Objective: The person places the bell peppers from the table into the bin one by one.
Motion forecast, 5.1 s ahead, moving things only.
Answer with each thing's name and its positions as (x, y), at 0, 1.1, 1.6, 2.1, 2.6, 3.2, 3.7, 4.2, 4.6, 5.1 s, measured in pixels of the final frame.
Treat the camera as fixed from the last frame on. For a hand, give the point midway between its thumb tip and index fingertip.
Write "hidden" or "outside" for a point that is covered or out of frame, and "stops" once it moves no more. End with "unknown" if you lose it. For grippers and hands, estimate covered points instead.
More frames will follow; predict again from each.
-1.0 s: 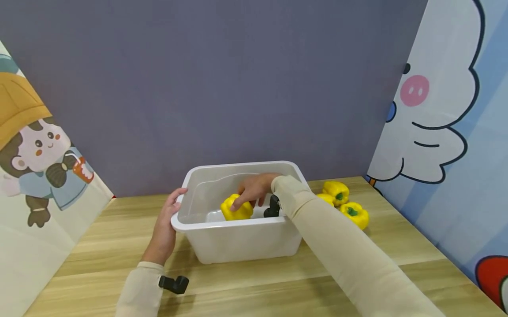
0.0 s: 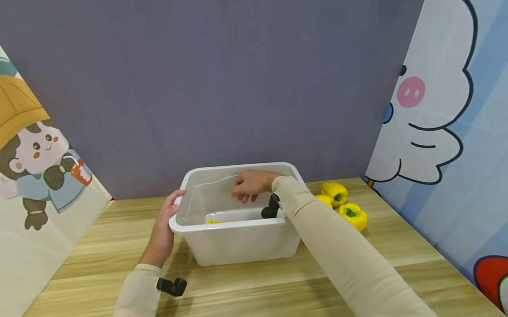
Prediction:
right hand: (237, 198) (234, 196) (234, 196) (236, 190) (238, 180) (251, 173) (258, 170) (266, 173) (272, 176) (283, 174)

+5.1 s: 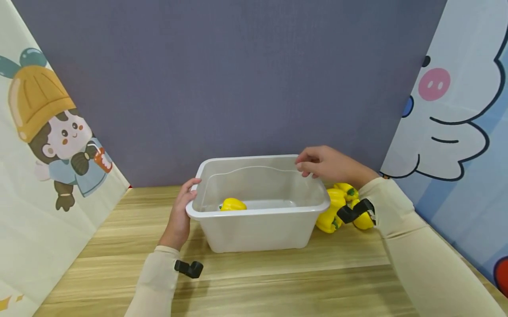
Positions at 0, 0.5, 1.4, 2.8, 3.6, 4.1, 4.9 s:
right hand: (300, 167) (318, 166) (337, 182) (337, 200) (332, 209) (333, 214) (329, 213)

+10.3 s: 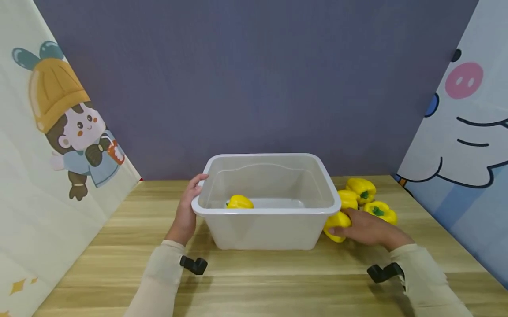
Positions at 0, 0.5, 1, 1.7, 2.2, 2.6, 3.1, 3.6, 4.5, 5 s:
yellow bell pepper: (337, 226) (337, 228) (338, 227) (342, 221) (345, 218) (347, 215) (352, 210) (353, 206) (355, 201) (357, 198)
right hand: (335, 221) (334, 224) (336, 222) (344, 220) (348, 215) (352, 210) (355, 204) (358, 202) (362, 198) (365, 195)

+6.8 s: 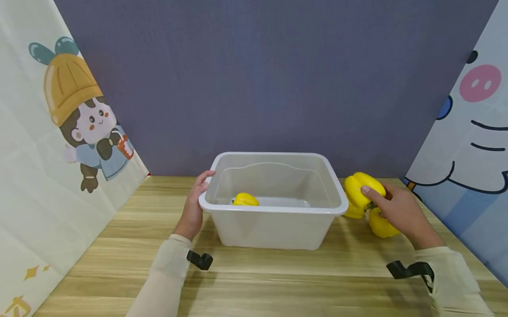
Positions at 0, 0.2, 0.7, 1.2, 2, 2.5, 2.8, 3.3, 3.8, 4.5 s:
yellow bell pepper: (364, 191) (364, 190) (364, 190) (365, 186) (357, 174) (351, 166) (345, 164) (334, 158) (321, 155) (309, 153)
right hand: (373, 191) (373, 191) (373, 188) (375, 186) (367, 174) (362, 163) (355, 159) (343, 153) (330, 149) (317, 146)

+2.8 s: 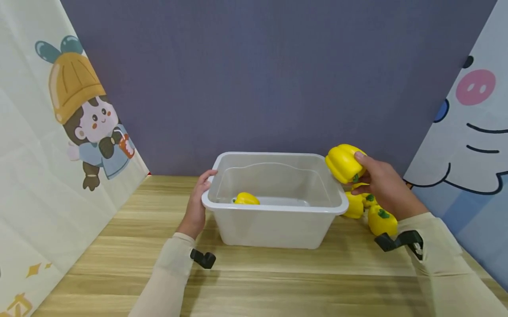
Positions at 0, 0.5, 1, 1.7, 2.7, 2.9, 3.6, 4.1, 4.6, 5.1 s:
yellow bell pepper: (346, 164) (335, 159) (322, 155) (311, 153) (302, 149) (298, 148) (277, 147) (268, 151) (264, 162) (264, 176)
right hand: (356, 159) (344, 154) (332, 149) (319, 147) (308, 141) (304, 141) (281, 142) (271, 150) (267, 160) (265, 174)

